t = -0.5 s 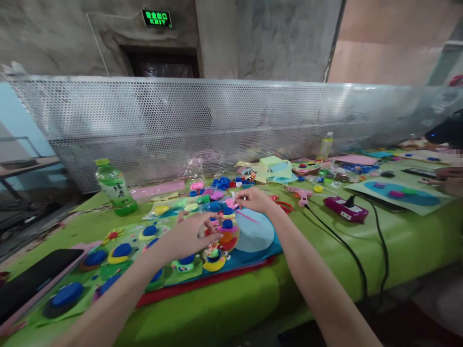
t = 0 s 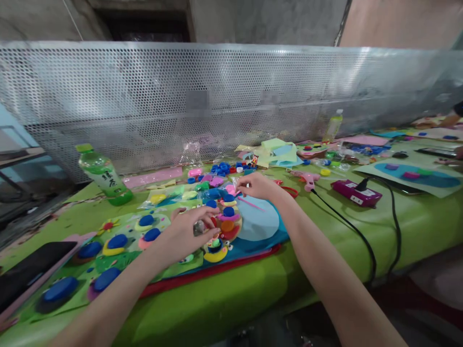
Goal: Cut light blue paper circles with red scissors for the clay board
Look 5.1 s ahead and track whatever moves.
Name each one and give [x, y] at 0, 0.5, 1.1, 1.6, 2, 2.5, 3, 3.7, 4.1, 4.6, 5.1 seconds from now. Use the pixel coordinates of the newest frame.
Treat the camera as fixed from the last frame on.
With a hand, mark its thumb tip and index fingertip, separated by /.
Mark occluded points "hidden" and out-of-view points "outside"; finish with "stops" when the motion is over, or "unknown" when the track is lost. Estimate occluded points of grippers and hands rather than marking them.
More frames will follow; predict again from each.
left hand: [219, 229]/[219, 214] [220, 230]/[220, 214] [220, 239]/[221, 218] [220, 241]/[222, 219] [209, 213]/[207, 206] [210, 213]/[207, 216] [212, 215]/[210, 218] [193, 204]/[193, 202] [182, 201]/[184, 200] [175, 202]/[177, 202] [178, 212]/[173, 206]
right hand: [240, 189]/[237, 194] [241, 189]/[238, 193] [242, 189]/[239, 194] [242, 191]/[239, 195] [243, 192]/[241, 196] [239, 198]/[239, 204] [239, 199]/[238, 205] [235, 193]/[231, 194] [238, 194]/[231, 186] [236, 199]/[233, 191] [250, 199]/[242, 188]

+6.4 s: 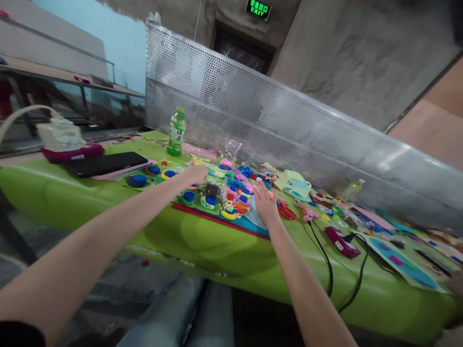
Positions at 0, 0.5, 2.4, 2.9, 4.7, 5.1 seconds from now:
white bottle cap: hidden hidden hidden hidden [276, 181] [264, 185]
left hand: [208, 182]/[206, 177] [197, 168]/[197, 171] [194, 173]/[186, 177] [195, 168]/[188, 174] unknown
right hand: [259, 198]/[253, 188] [246, 189]/[236, 182] [257, 189]/[248, 185] [269, 179]/[266, 180] [276, 173]/[273, 178] [264, 185]/[264, 181]

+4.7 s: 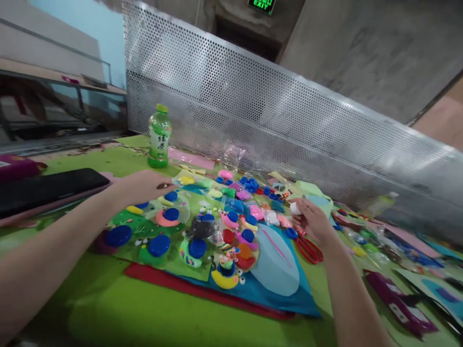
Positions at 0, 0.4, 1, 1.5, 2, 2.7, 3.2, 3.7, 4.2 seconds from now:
teal felt sheet: [273, 291] [273, 291] [273, 291] [273, 291] [288, 261] [286, 263] [287, 251] [260, 259] [266, 252]
white bottle cap: [295, 208] [276, 208] hidden hidden [263, 197] stops
right hand: [297, 199]/[290, 202] [276, 211]/[275, 202] [279, 211]/[273, 204] [269, 222]/[264, 209] [229, 297]/[211, 252] [238, 275]/[219, 247] [240, 265]/[231, 236] [259, 249]/[251, 223] [295, 253]/[289, 252]

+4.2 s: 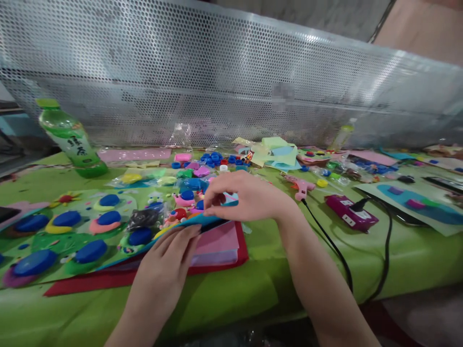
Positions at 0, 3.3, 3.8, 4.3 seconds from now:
red-handled scissors: hidden [267, 194] [249, 182] [220, 164]
teal felt sheet: [203, 222] [215, 246] stops
right hand: [207, 214]/[209, 215] [264, 189]/[269, 186] unknown

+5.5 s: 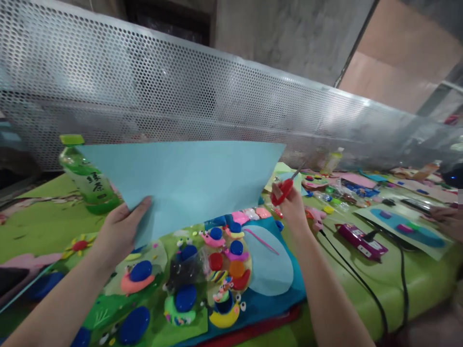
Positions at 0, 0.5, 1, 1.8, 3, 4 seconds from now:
red-handled scissors: [284, 189] [249, 220] [243, 221] [250, 211] [253, 210] [251, 215]
light blue paper sheet: [188, 183] [180, 180] [169, 177] [194, 179] [194, 213] [180, 178]
left hand: [155, 199]/[150, 199] [154, 211]/[149, 212] [145, 205]/[146, 203] [174, 210]/[169, 201] [175, 221]/[173, 213] [156, 205]/[153, 194]
right hand: [271, 182]/[276, 189] [245, 217]/[247, 238] [235, 215]/[228, 238] [249, 203]/[234, 222] [252, 197]/[237, 216] [248, 203]/[236, 227]

